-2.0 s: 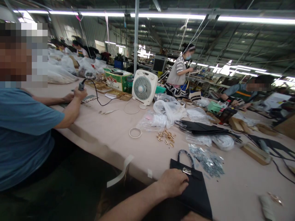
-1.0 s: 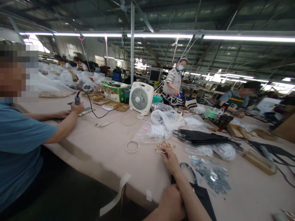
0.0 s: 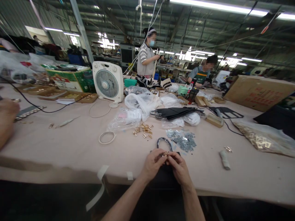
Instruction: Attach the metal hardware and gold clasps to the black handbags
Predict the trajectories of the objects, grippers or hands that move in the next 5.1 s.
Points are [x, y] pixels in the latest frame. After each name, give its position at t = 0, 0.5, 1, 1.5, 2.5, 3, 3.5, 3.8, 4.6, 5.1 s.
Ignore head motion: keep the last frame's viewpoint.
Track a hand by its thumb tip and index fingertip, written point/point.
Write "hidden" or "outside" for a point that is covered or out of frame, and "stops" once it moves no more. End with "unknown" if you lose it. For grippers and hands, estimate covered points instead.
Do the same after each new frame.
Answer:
black handbag panel with handle: [164, 174] [164, 174] [164, 174] [164, 174] [166, 175] [170, 176] [169, 177] [170, 176] [166, 175] [167, 178]
small gold clasp fitting: [166, 154] [165, 155] [165, 157] [164, 157] [173, 160] [179, 157] [170, 155] [170, 156] [168, 157] [167, 160]
left hand: [166, 158]/[168, 154] [166, 158]/[164, 154] [166, 159]/[166, 156] [166, 160]/[165, 154] [167, 163]/[163, 149] [171, 167]/[168, 156] [170, 171]/[172, 169] [167, 168]/[168, 167] [156, 160]/[157, 151] [156, 163]/[154, 155]
right hand: [169, 158]/[167, 156] [168, 159]/[167, 157] [168, 159]/[167, 160] [169, 158]/[166, 157] [174, 160]/[174, 157] [182, 157]/[182, 155] [172, 154]/[172, 152] [171, 155]/[172, 154] [168, 156]/[169, 155] [169, 158]/[168, 157]

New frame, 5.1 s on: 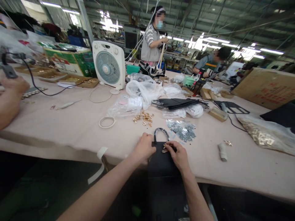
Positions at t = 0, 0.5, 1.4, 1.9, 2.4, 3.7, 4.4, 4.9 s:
left hand: [154, 149]/[153, 141] [158, 147]/[158, 148] [158, 145]/[158, 143] [159, 145]/[157, 143] stops

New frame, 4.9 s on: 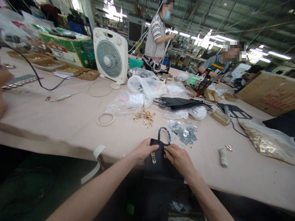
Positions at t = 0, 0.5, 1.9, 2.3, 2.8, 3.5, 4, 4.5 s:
black handbag panel with handle: [164, 165] [161, 163] [159, 159] [163, 157] [162, 157] [162, 156] [163, 157] [162, 153]
small gold clasp fitting: [165, 150] [164, 149] [159, 119] [162, 140] [159, 138] [157, 138] hidden hidden
left hand: [162, 148]/[159, 145] [160, 148]/[158, 144] [153, 138]/[153, 135] [153, 131]/[155, 132] [151, 132]/[154, 132] stops
right hand: [166, 151]/[163, 149] [170, 154]/[163, 147] [159, 119]/[159, 119] [163, 140]/[165, 138] [159, 142]/[160, 138] [156, 141]/[157, 137] [154, 144]/[153, 137] [145, 121]/[145, 121]

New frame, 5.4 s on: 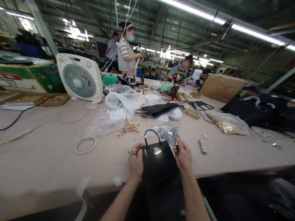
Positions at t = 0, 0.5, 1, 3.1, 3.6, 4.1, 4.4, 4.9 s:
black handbag panel with handle: [159, 162] [161, 169] [162, 171] [159, 174] [158, 168] [163, 177] [168, 194] outside
small gold clasp fitting: [176, 142] [174, 148] [172, 152] [164, 151] [165, 153] [165, 157] [171, 168] [199, 186]
left hand: [141, 149]/[142, 145] [158, 156]/[160, 151] [164, 151]/[163, 155] [162, 149]/[159, 149] unknown
right hand: [179, 140]/[175, 140] [175, 150]/[174, 147] [174, 152]/[171, 150] [167, 155]/[166, 150] [168, 155]/[176, 144] [168, 160]/[170, 150] [174, 173]/[171, 164] [203, 196]/[199, 182]

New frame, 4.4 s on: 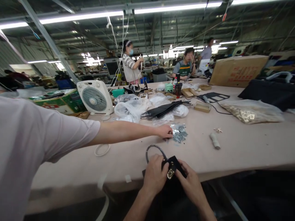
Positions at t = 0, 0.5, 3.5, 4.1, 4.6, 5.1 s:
black handbag panel with handle: [170, 187] [191, 212] hidden hidden [163, 167] [160, 164]
small gold clasp fitting: [172, 163] [195, 178] hidden hidden hidden hidden
left hand: [165, 162]/[166, 166] [188, 177]/[189, 174] unknown
right hand: [175, 168]/[173, 160] [199, 187]/[197, 175] unknown

